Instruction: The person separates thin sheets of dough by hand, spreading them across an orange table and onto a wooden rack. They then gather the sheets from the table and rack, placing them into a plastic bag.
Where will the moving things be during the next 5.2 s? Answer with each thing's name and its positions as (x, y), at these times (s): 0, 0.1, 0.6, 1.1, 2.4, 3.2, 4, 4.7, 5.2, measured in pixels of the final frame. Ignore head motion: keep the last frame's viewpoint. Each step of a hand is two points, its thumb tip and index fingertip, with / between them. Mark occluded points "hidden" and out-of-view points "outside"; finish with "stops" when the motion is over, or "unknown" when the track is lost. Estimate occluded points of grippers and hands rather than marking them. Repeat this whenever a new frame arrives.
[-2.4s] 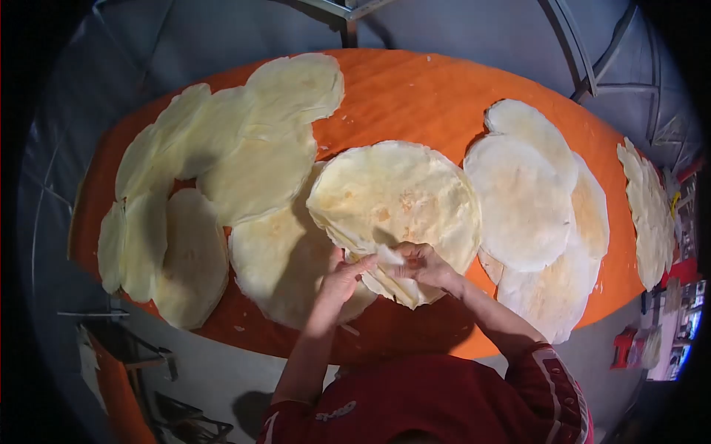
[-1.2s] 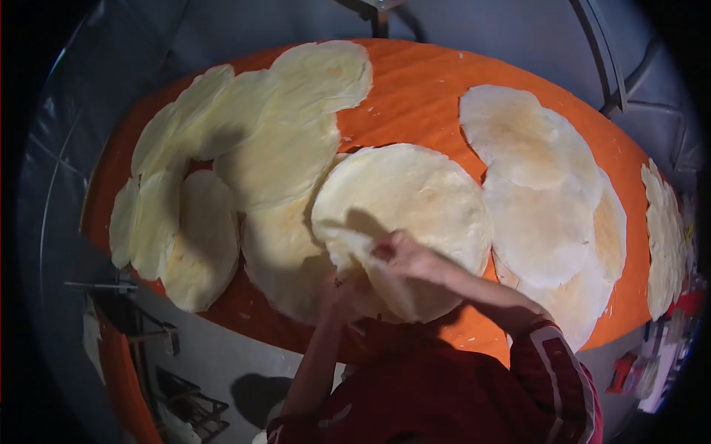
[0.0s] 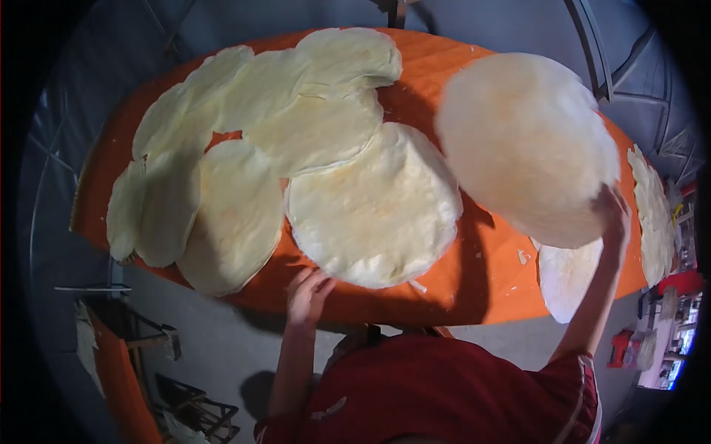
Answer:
thin round dough sheet: (528, 150) (551, 174) (541, 223) (541, 223) (541, 223) hidden hidden hidden hidden
thin round dough sheet: (374, 209) (374, 209) (360, 202) (370, 181) hidden (480, 162) stops
thin round dough sheet: hidden hidden hidden (336, 227) (449, 220) (406, 224) stops
thin round dough sheet: (317, 131) (317, 131) (317, 131) (317, 131) (317, 131) (310, 131) (289, 168) stops
left hand: (316, 272)/(310, 263) (317, 270)/(315, 263) (316, 255)/(316, 244) (321, 251)/(319, 237) (392, 274)/(390, 222) (276, 282)/(270, 258) (257, 215)/(266, 189) (272, 238)/(276, 206) (265, 238)/(265, 197)
right hand: (606, 191)/(598, 189) (612, 221)/(613, 222) (335, 277)/(334, 234) (402, 205)/(400, 197) (525, 228)/(521, 216) (318, 162)/(316, 151) (277, 244)/(295, 198) (286, 242)/(286, 204) (283, 244)/(287, 205)

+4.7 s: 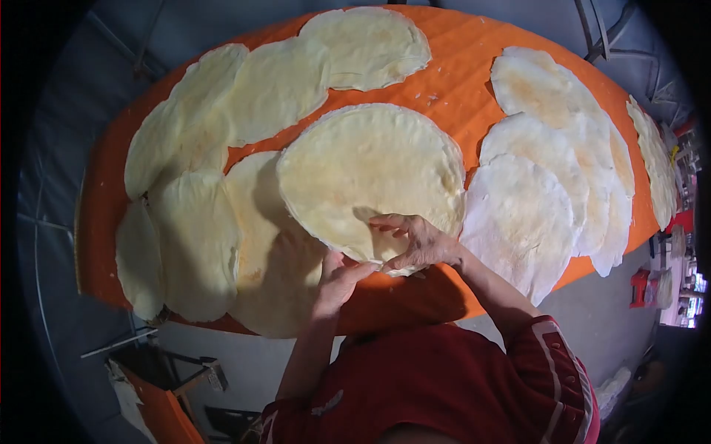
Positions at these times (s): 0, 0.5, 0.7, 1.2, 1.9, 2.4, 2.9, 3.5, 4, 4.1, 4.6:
thin round dough sheet: (372, 181) (375, 179) (374, 175) (446, 108) (475, 120) (475, 120) (475, 120) (475, 120) hidden hidden hidden
thin round dough sheet: hidden hidden hidden (352, 195) (336, 203) (335, 203) (463, 62) (475, 44) stops
thin round dough sheet: hidden hidden hidden hidden hidden hidden (336, 223) (342, 197) (481, 142) (456, 142) (456, 142)
thin round dough sheet: (367, 48) (367, 48) (367, 48) (367, 48) (367, 48) (367, 48) (367, 48) (367, 48) (367, 48) (367, 48) (361, 34)
left hand: (373, 266)/(360, 227) (368, 269)/(347, 219) (369, 264)/(341, 226) (286, 268)/(280, 246) (300, 265)/(280, 239) (299, 269)/(292, 255) (273, 275)/(273, 262) (262, 262)/(292, 231) (290, 267)/(291, 255) (291, 268)/(292, 259) (298, 276)/(295, 265)
right hand: (391, 267)/(375, 223) (390, 271)/(378, 224) (385, 265)/(375, 228) (516, 83)/(514, 68) (313, 280)/(303, 239) (309, 258)/(312, 255) (519, 20)/(525, 20) (336, 237)/(323, 228) (532, 113)/(537, 101) (473, 96)/(476, 79) (385, 50)/(385, 49)

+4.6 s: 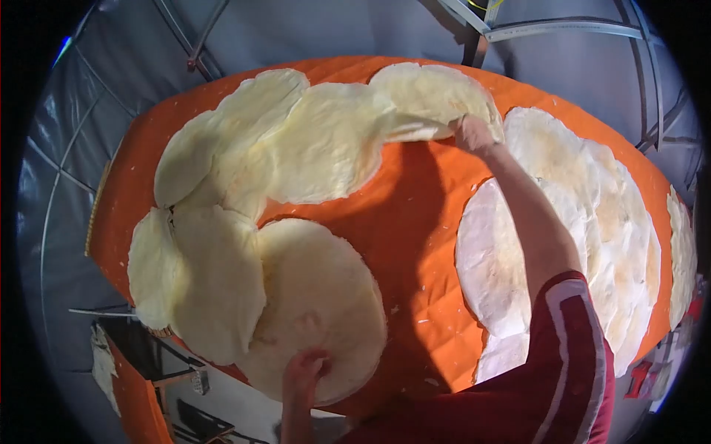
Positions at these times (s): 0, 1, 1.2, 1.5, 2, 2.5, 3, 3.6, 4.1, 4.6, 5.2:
thin round dough sheet: (544, 142) (544, 142) (544, 142) (544, 142) (544, 142) (544, 142) (544, 142) (553, 162) (528, 116) (478, 212) (478, 212)
thin round dough sheet: (435, 102) (509, 270) (509, 266) (507, 243) (513, 218) (513, 218) (513, 218) (513, 218) (513, 218) hidden hidden
thin round dough sheet: hidden hidden hidden (385, 271) (297, 283) (405, 230) (536, 307) (531, 314) stops
thin round dough sheet: (317, 309) (317, 309) (317, 309) (317, 309) (317, 309) (317, 309) (317, 309) (317, 309) (317, 309) (315, 313) (375, 300)
left hand: (316, 362)/(315, 350) (448, 305)/(450, 267) (454, 297)/(450, 271) (354, 280)/(356, 269) (233, 320)/(229, 302) (216, 345)/(219, 326) (227, 352)/(228, 341) (273, 358)/(273, 349) (274, 362)/(273, 351) (250, 381)/(244, 372) (264, 381)/(278, 377)
right hand: (459, 131)/(459, 130) (458, 319)/(464, 269) (456, 291)/(465, 281) (554, 197)/(550, 196) (468, 243)/(468, 219) (512, 296)/(501, 290) (592, 327)/(607, 324) (556, 177)/(558, 182) (600, 128)/(597, 130) (416, 316)/(418, 289) (428, 344)/(447, 329)

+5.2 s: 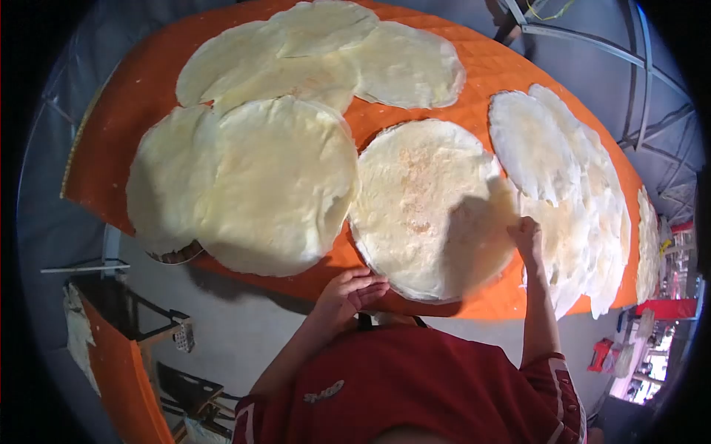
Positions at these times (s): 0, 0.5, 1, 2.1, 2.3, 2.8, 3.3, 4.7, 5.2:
thin round dough sheet: (431, 209) (433, 207) (436, 203) (507, 221) (507, 221) (507, 221) (507, 221) hidden hidden
thin round dough sheet: hidden hidden hidden (333, 201) (337, 198) (334, 185) (485, 159) (506, 87) hidden
thin round dough sheet: hidden hidden hidden hidden hidden hidden (302, 198) (483, 155) (483, 155)
thin round dough sheet: (408, 67) (408, 67) (408, 67) (408, 67) (408, 67) (408, 67) (408, 67) (412, 63) (446, 36)
left hand: (365, 278)/(377, 272) (386, 272)/(381, 251) (389, 261)/(378, 244) (250, 245)/(257, 217) (263, 234)/(259, 203) (262, 238)/(269, 235) (209, 237)/(218, 230) (261, 222)/(267, 216) (279, 208)/(295, 203)
right hand: (505, 229)/(514, 219) (420, 285)/(422, 244) (406, 269)/(413, 258) (544, 205)/(561, 194) (362, 254)/(363, 187) (302, 226)/(302, 216) (548, 153)/(561, 152) (400, 109)/(399, 92) (466, 31)/(464, 30)

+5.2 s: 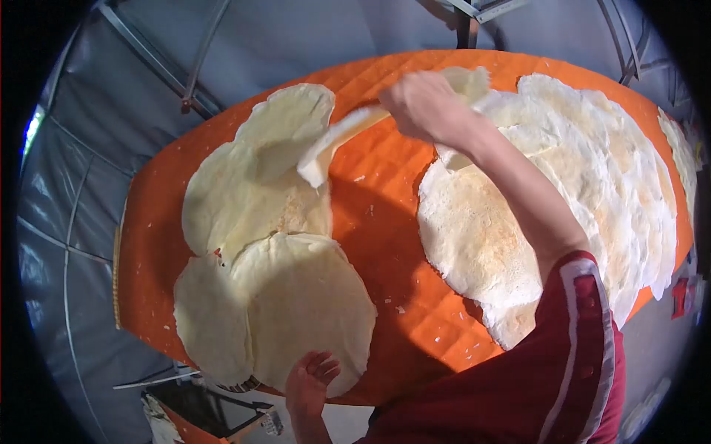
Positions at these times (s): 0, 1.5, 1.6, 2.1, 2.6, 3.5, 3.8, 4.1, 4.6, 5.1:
thin round dough sheet: (389, 117) (489, 161) hidden hidden hidden hidden hidden hidden hidden hidden
thin round dough sheet: hidden (356, 269) (395, 210) (493, 144) hidden hidden hidden hidden hidden hidden
thin round dough sheet: hidden (304, 356) (311, 334) (316, 342) (462, 175) (355, 285) stops
thin round dough sheet: (306, 311) (306, 311) (306, 311) (306, 311) (306, 311) (330, 337) (318, 344) (334, 330) (416, 342) (416, 342)
thin round dough sheet: hidden hidden hidden hidden hidden hidden hidden (236, 383) (240, 348) (193, 349)
left hand: (299, 369)/(313, 353) (282, 346)/(283, 335) (276, 350)/(278, 338) (251, 370)/(278, 345) (264, 390)/(268, 382) (282, 383)/(279, 355) (272, 391)/(279, 354) (278, 359)/(282, 349) (194, 351)/(206, 342) (189, 375)/(194, 355)
right hand: (402, 108)/(400, 107) (394, 218)/(396, 222) (446, 136)/(453, 132) (324, 355)/(321, 337) (548, 156)/(556, 147) (366, 381)/(394, 347) (285, 409)/(294, 360) (314, 376)/(321, 378) (496, 311)/(520, 300) (289, 318)/(290, 309)

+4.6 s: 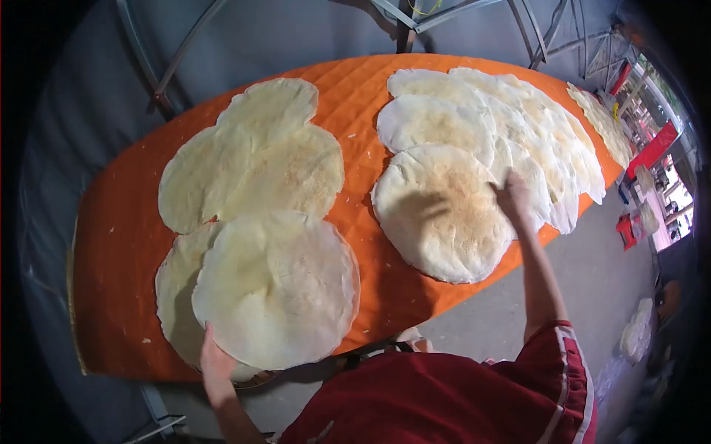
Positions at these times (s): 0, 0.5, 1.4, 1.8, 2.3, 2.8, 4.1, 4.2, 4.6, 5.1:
thin round dough sheet: (278, 289) (273, 231) (306, 230) (306, 230) (306, 230) hidden hidden hidden hidden hidden
thin round dough sheet: (180, 294) (180, 294) (197, 321) (184, 286) (162, 133) (395, 168) stops
thin round dough sheet: hidden hidden hidden (226, 326) (226, 326) (214, 289) (256, 96) stops
thin round dough sheet: (287, 178) (287, 178) (287, 178) (287, 178) (287, 178) (287, 178) (255, 207) (255, 227) (258, 229) (362, 149)
thin round dough sheet: hidden hidden hidden hidden hidden hidden hidden hidden (252, 293) (223, 291)
round slatted wooden rack: (268, 320) (268, 320) (246, 331) (256, 352) (168, 355) (162, 327) (128, 297) stops
left hand: (210, 323)/(220, 312) (214, 349)/(212, 326) (207, 378)/(193, 375) (218, 369)/(219, 364) (213, 375)/(218, 364) (184, 382)/(199, 349) (214, 303)/(212, 288) (240, 291)/(240, 274) (242, 299)/(238, 289) (179, 334)/(179, 324)
right hand: (487, 191)/(498, 180) (347, 213)/(343, 209) (240, 368)/(222, 346) (188, 274)/(191, 275) (114, 94)/(117, 89) (234, 336)/(225, 326) (283, 259)/(283, 257) (267, 284)/(268, 282) (278, 251)/(276, 249) (395, 109)/(413, 97)

